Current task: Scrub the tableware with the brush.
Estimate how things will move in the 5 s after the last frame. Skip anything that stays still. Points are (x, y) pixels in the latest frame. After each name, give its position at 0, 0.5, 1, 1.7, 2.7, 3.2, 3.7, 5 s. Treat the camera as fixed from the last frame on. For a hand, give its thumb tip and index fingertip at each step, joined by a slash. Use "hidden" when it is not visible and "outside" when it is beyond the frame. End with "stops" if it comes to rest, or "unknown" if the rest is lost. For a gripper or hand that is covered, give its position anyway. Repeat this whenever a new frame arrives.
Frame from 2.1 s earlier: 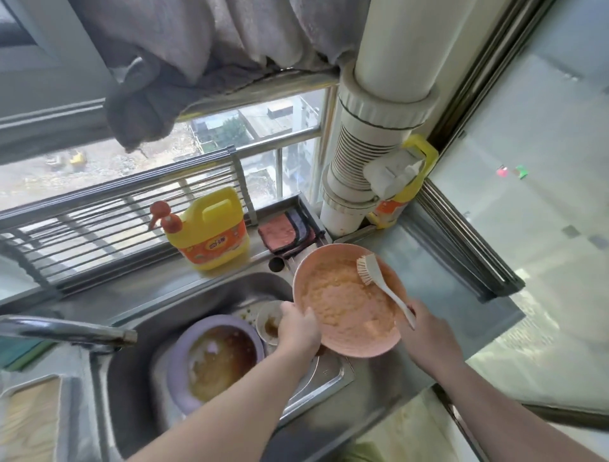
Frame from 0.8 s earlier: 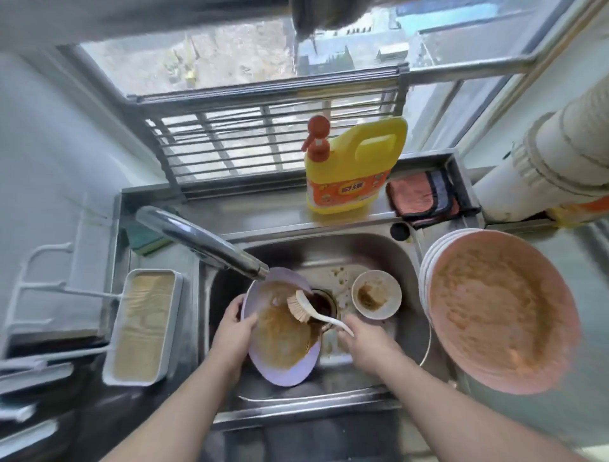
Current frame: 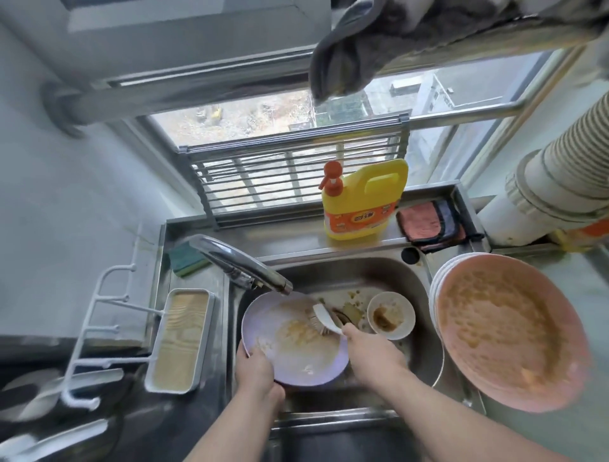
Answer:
purple plate: (295, 339) (291, 339) (295, 330) (307, 332) (290, 337) (298, 335) (316, 324) (305, 319)
white dish brush: (329, 321) (337, 335) (321, 352) (350, 320) (341, 317) (345, 314) (295, 336) (357, 314)
left hand: (259, 345)/(256, 329) (250, 355)/(249, 343) (253, 345)/(256, 337) (255, 334)/(269, 326) (245, 322)/(250, 304) (263, 330)/(270, 309) (277, 322)/(282, 305) (255, 308)/(258, 292)
right hand: (364, 354)/(346, 339) (377, 362)/(359, 351) (363, 379)/(347, 367) (388, 340)/(379, 335) (378, 338)/(359, 324) (372, 332)/(365, 328) (320, 363)/(315, 355) (380, 329)/(375, 328)

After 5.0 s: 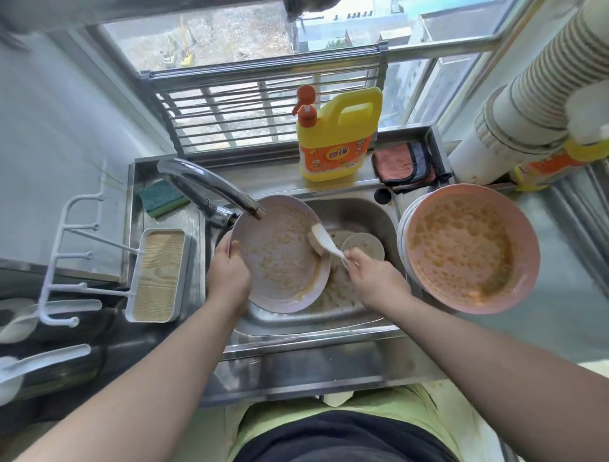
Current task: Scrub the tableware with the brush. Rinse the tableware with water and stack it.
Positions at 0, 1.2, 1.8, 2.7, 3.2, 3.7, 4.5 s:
purple plate: (281, 253) (262, 268) (264, 277) (262, 286) (271, 285) (268, 280) (268, 275)
white dish brush: (329, 245) (312, 287) (321, 267) (321, 267) hidden hidden hidden
left hand: (231, 242)/(234, 228) (216, 270)/(235, 248) (224, 271)/(236, 272) (236, 290)/(250, 283) (236, 289)/(245, 283) (229, 287)/(233, 280) (227, 281)/(234, 275)
right hand: (350, 258)/(346, 259) (346, 296)/(334, 291) (304, 230)/(301, 236) (239, 225)/(236, 238) (288, 227)/(276, 242) (279, 229)/(276, 236) (267, 220)/(262, 233)

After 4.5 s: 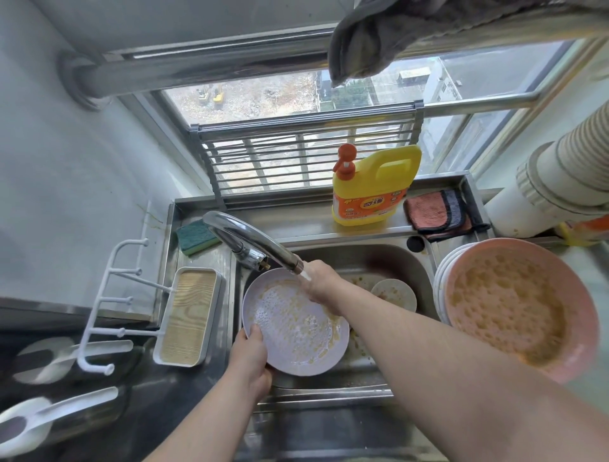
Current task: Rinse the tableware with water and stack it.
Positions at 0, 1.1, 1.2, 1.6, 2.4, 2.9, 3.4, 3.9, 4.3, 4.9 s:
purple plate: (296, 322) (300, 315) (300, 316) (299, 318) (338, 312) (375, 299) (370, 301) (365, 305) (361, 305) (364, 315)
left hand: (255, 327)/(261, 319) (261, 315)/(267, 310) (261, 316)/(267, 310) (261, 319)/(267, 314) (273, 292)/(305, 303) (314, 259)/(316, 286) (321, 260)/(326, 283) (329, 276)/(334, 286) (322, 286)/(332, 287) (324, 269)/(329, 279)
right hand: (299, 267)/(294, 281) (304, 283)/(300, 280) (302, 284)/(305, 281) (303, 272)/(313, 284) (388, 308)/(376, 316) (418, 308)/(405, 303) (408, 306)/(396, 302) (405, 307)/(394, 302) (400, 307)/(390, 303) (406, 324)/(398, 317)

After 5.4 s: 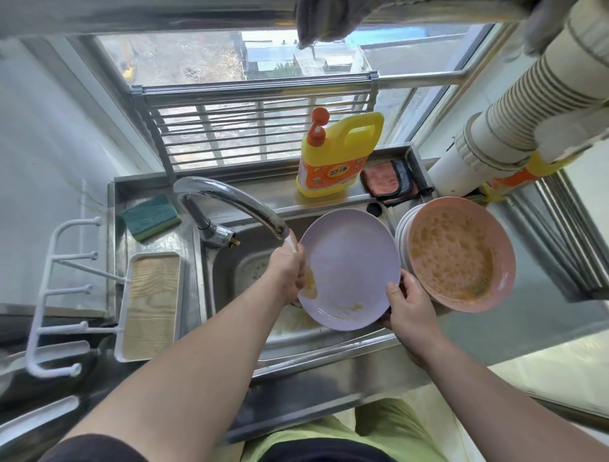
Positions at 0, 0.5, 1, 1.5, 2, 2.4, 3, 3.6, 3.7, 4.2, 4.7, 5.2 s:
purple plate: (348, 270) (345, 269) (343, 269) (341, 268) (337, 270) (338, 271) (336, 273) (338, 262) (329, 259) (288, 274) (335, 285) (299, 259)
left hand: (290, 230)/(294, 255) (298, 236)/(303, 253) (292, 239)/(302, 247) (302, 243)/(311, 248) (306, 230)/(316, 233) (291, 222)/(296, 244) (297, 238)/(294, 262) (301, 232)/(300, 220) (286, 237)/(278, 235) (259, 278)/(249, 257) (286, 279)/(300, 293) (244, 246)/(255, 241)
right hand: (388, 280)/(379, 267) (383, 280)/(375, 270) (382, 279)/(372, 269) (377, 276)/(369, 268) (375, 273)/(365, 266) (376, 275)/(366, 268) (374, 278)/(365, 271) (373, 276)/(368, 262) (358, 276)/(358, 262) (317, 291)/(309, 286) (375, 256)/(366, 244) (339, 260)/(335, 253)

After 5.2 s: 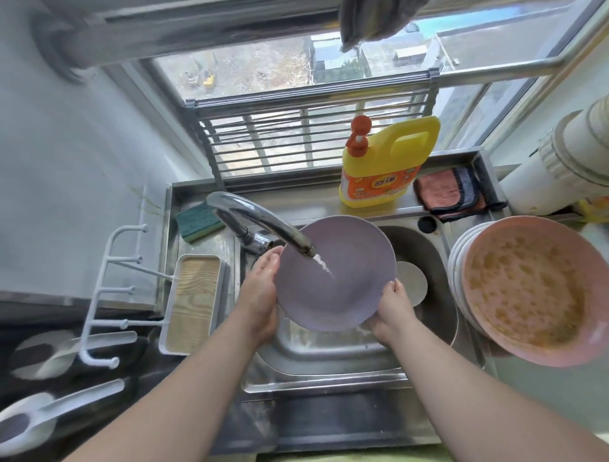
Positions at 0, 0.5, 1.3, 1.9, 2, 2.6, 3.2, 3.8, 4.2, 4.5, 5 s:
purple plate: (335, 273) (333, 305) (317, 285) (337, 294) (342, 288) (323, 295) (341, 294) (340, 291) (316, 285) (291, 295) (311, 293)
left hand: (278, 257)/(289, 252) (280, 274)/(291, 279) (283, 266)/(285, 256) (281, 269)/(305, 278) (283, 271)/(306, 281) (269, 287)/(278, 276) (270, 289)/(296, 302) (282, 282)/(298, 290) (274, 290)/(280, 267) (250, 303)/(253, 277) (260, 299)/(266, 296)
right hand: (380, 278)/(377, 270) (374, 298)/(365, 302) (377, 311)/(380, 291) (414, 312)/(387, 302) (408, 303)/(390, 293) (379, 303)/(384, 275) (372, 289)/(373, 284) (395, 265)/(382, 270) (372, 268)/(365, 263) (339, 280)/(335, 275) (366, 257)/(349, 272)

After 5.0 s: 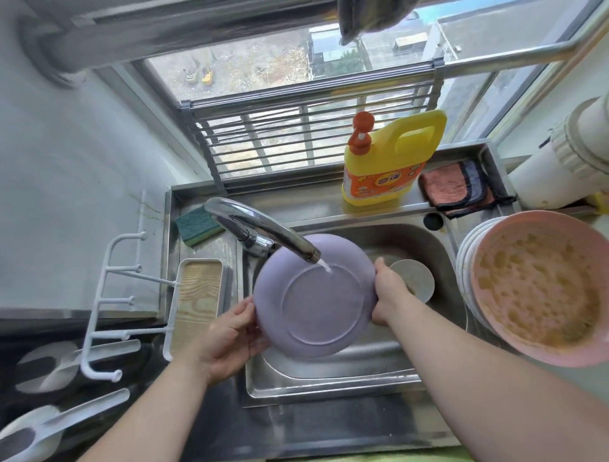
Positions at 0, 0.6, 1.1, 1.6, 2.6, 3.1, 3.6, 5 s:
purple plate: (315, 295) (364, 307) (413, 274) (429, 272) (508, 328) outside outside outside
pink plate: (545, 288) (545, 288) (545, 288) (545, 288) (545, 288) (545, 288) (545, 288) (353, 309)
left hand: (264, 305)/(269, 301) (315, 323)/(324, 284) (319, 246)/(350, 246) (350, 261)/(384, 272) (406, 293)/(417, 295) outside (524, 359)/(511, 381) (292, 311)/(300, 312)
right hand: (370, 257)/(353, 272) (410, 310)/(405, 294) (486, 273)/(468, 264) (510, 291)/(499, 249) (604, 325)/(600, 287) outside outside (416, 302)/(412, 311)

